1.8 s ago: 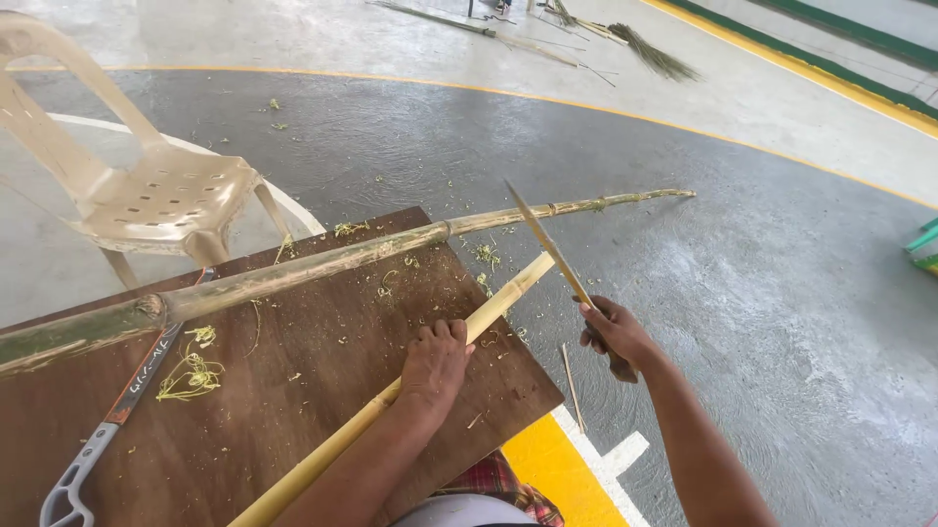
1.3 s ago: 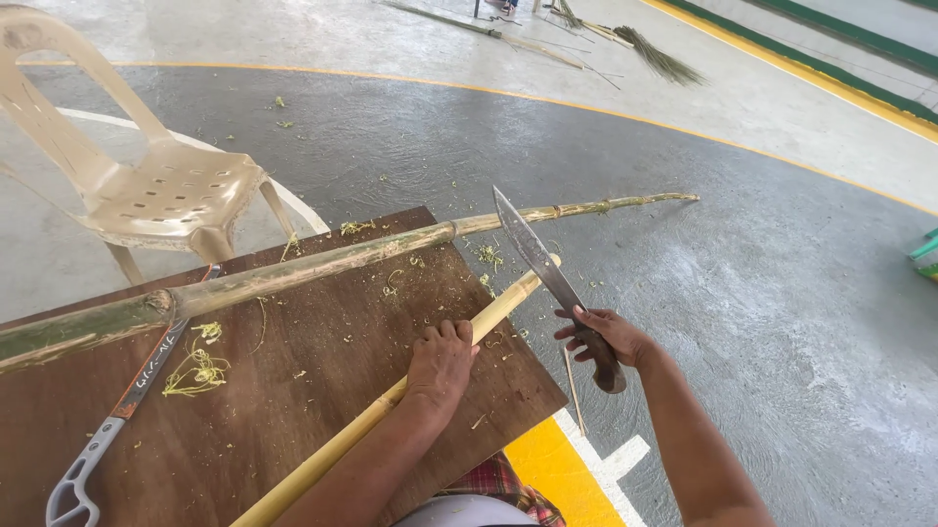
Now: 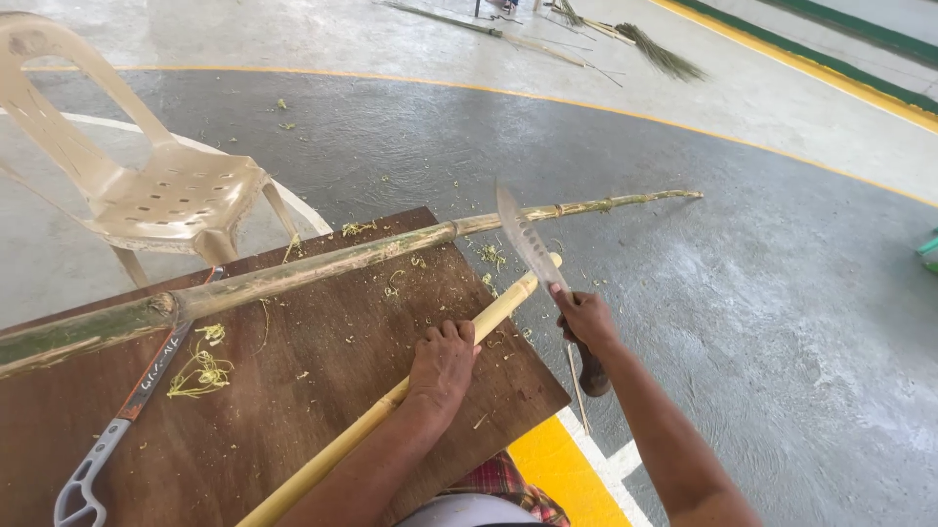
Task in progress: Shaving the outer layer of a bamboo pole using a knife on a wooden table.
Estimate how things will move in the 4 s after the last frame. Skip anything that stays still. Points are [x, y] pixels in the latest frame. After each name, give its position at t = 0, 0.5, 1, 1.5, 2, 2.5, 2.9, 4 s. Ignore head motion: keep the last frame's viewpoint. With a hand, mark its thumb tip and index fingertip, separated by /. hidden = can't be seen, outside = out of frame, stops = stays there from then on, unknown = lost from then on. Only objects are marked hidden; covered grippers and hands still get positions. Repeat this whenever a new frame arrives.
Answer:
large knife with perforated blade: [551, 281] [546, 282] [571, 286] [556, 290] [583, 281] [544, 284] [513, 286] [509, 285]
right hand: [552, 286]/[559, 318] [551, 291]/[553, 312] [577, 293]/[581, 326] [560, 295]/[566, 322] [578, 299]/[586, 315] [549, 308]/[550, 287] [530, 322]/[526, 297] [533, 312]/[526, 293]

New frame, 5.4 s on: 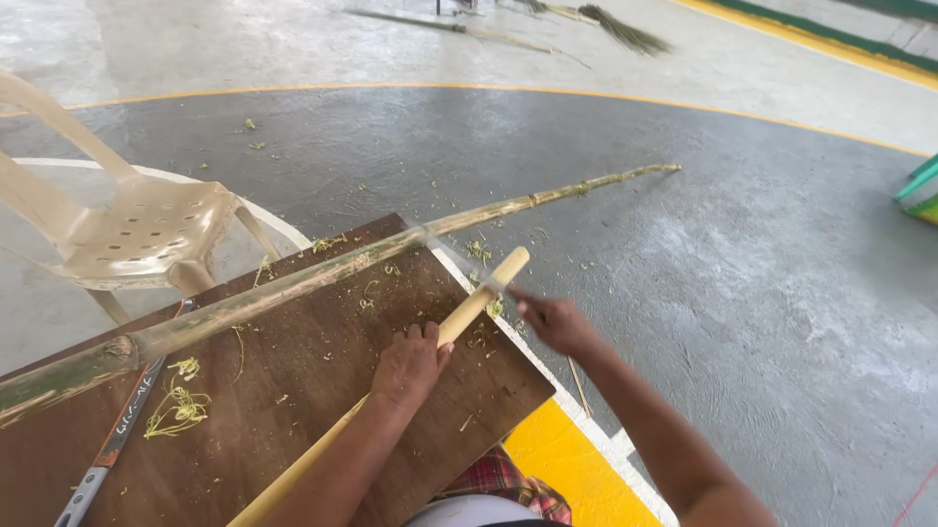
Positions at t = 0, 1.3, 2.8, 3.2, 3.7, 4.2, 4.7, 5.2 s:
large knife with perforated blade: [495, 284] [512, 269] [509, 270] [544, 262] [576, 288] [509, 285] [488, 293] [523, 275]
left hand: [452, 349]/[431, 343] [456, 352]/[431, 340] [455, 351]/[429, 342] [455, 360]/[429, 343] [457, 358]/[435, 326] [455, 357]/[441, 315] [453, 359]/[436, 325] [449, 360]/[434, 327]
right hand: [519, 307]/[510, 288] [535, 294]/[528, 276] [531, 294]/[524, 275] [560, 286]/[559, 273] [587, 320]/[583, 308] [535, 317]/[534, 293] [516, 323]/[511, 297] [538, 297]/[536, 287]

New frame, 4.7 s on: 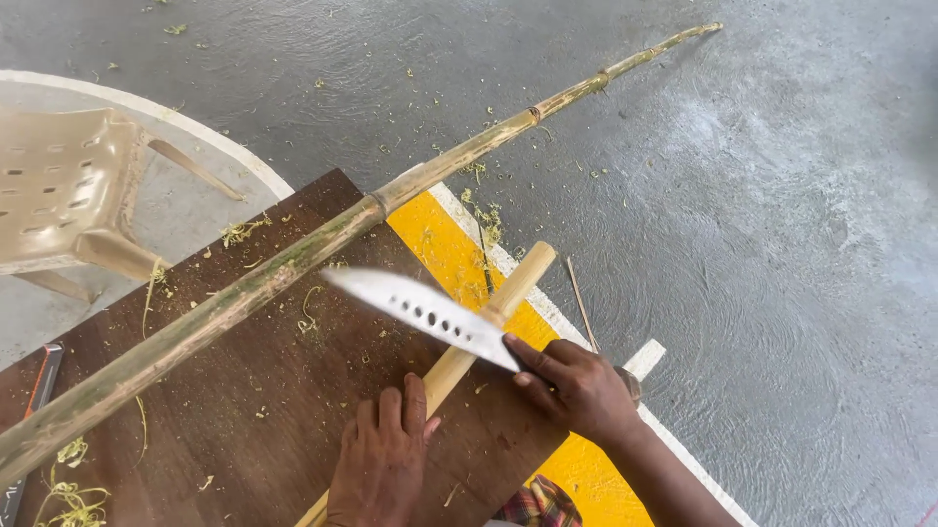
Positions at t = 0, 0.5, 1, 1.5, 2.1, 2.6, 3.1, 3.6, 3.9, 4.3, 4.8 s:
large knife with perforated blade: [476, 335] [523, 289] [502, 313] [523, 270] [489, 320] [474, 352] [492, 306] [470, 337] [478, 331] [493, 312] [482, 335]
left hand: [437, 426]/[411, 377] [432, 427]/[408, 382] [432, 420]/[398, 406] [431, 419]/[396, 400] [432, 419]/[396, 402] [430, 418]/[405, 380] [424, 407]/[402, 390] stops
right hand: [518, 379]/[509, 339] [544, 323]/[540, 302] [532, 353]/[521, 319] [549, 309]/[541, 284] [522, 356]/[511, 321] [518, 392]/[504, 354] [521, 346]/[512, 315] [507, 379]/[495, 343] [513, 371]/[502, 336] [526, 351]/[517, 319] [516, 373]/[506, 337]

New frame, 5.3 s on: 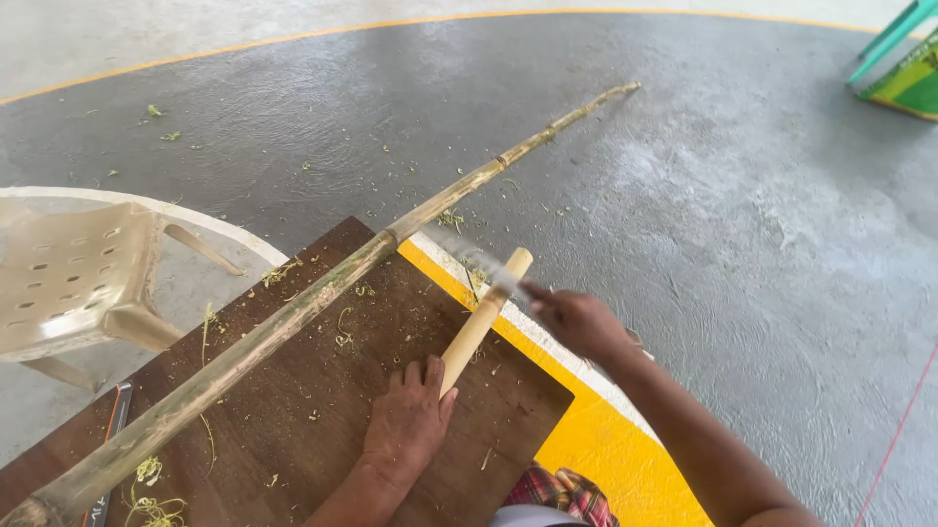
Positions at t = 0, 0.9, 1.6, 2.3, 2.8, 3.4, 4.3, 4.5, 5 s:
large knife with perforated blade: [507, 283] [539, 256] [510, 289] [491, 306] [519, 269] [489, 305] [479, 325] [571, 262] [545, 279]
left hand: [455, 388]/[431, 362] [464, 394]/[435, 353] [460, 380]/[429, 369] [457, 379]/[427, 369] stops
right hand: [529, 307]/[521, 289] [560, 293]/[559, 269] [532, 312]/[525, 291] [521, 332]/[507, 309] [542, 294]/[535, 272] [519, 335]/[508, 308] [517, 353]/[502, 323] [576, 281]/[569, 269] [562, 275]/[544, 288]

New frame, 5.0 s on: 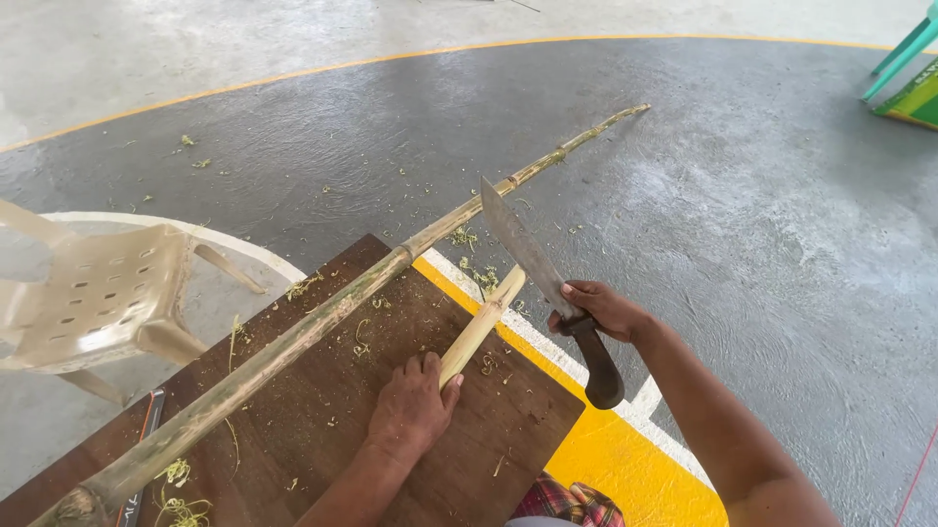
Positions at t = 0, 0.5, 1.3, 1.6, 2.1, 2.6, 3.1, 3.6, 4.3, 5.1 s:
large knife with perforated blade: [550, 285] [531, 278] [529, 276] [528, 277] [512, 297] [520, 303] [528, 317] [552, 274] [505, 299] [526, 270]
right hand: [566, 282]/[549, 295] [531, 295]/[550, 303] [524, 301]/[541, 307] [523, 299]/[538, 304] [518, 310]/[535, 324] [529, 309]/[541, 320] [543, 323]/[554, 331] [551, 284]/[558, 307] [518, 304]/[532, 314] [525, 288]/[539, 307]

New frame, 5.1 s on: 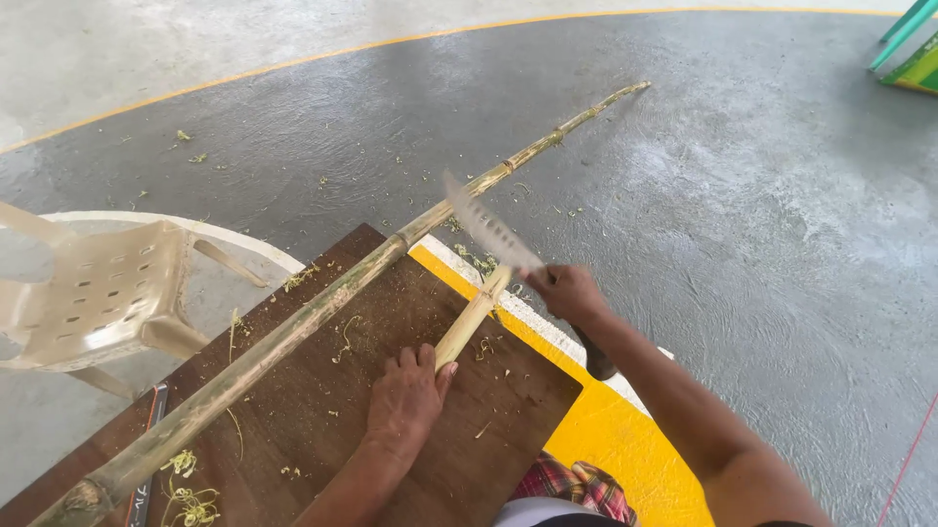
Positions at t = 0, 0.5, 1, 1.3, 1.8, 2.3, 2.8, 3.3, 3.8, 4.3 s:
large knife with perforated blade: [523, 262] [532, 258] [492, 289] [503, 290] [523, 269] [501, 290] [507, 280] [521, 263] [488, 285] [518, 259]
shaved pale yellow bamboo pole: [444, 351] [439, 356] [438, 353] [435, 356] [437, 357] [437, 357] [438, 356] [423, 362] stops
left hand: [453, 369]/[424, 368] [449, 368]/[420, 362] [446, 367]/[421, 362] [447, 366]/[419, 357] [447, 365]/[419, 360] [446, 368]/[419, 362] [447, 366]/[420, 362] [427, 383]/[400, 367] stops
right hand: [522, 280]/[538, 299] [527, 269]/[546, 292] [506, 300]/[526, 312] [513, 298]/[531, 301] [519, 283]/[533, 305] [504, 307]/[525, 312] [514, 290]/[527, 309] [519, 274]/[544, 297] [500, 293]/[517, 299] [517, 277]/[533, 296]

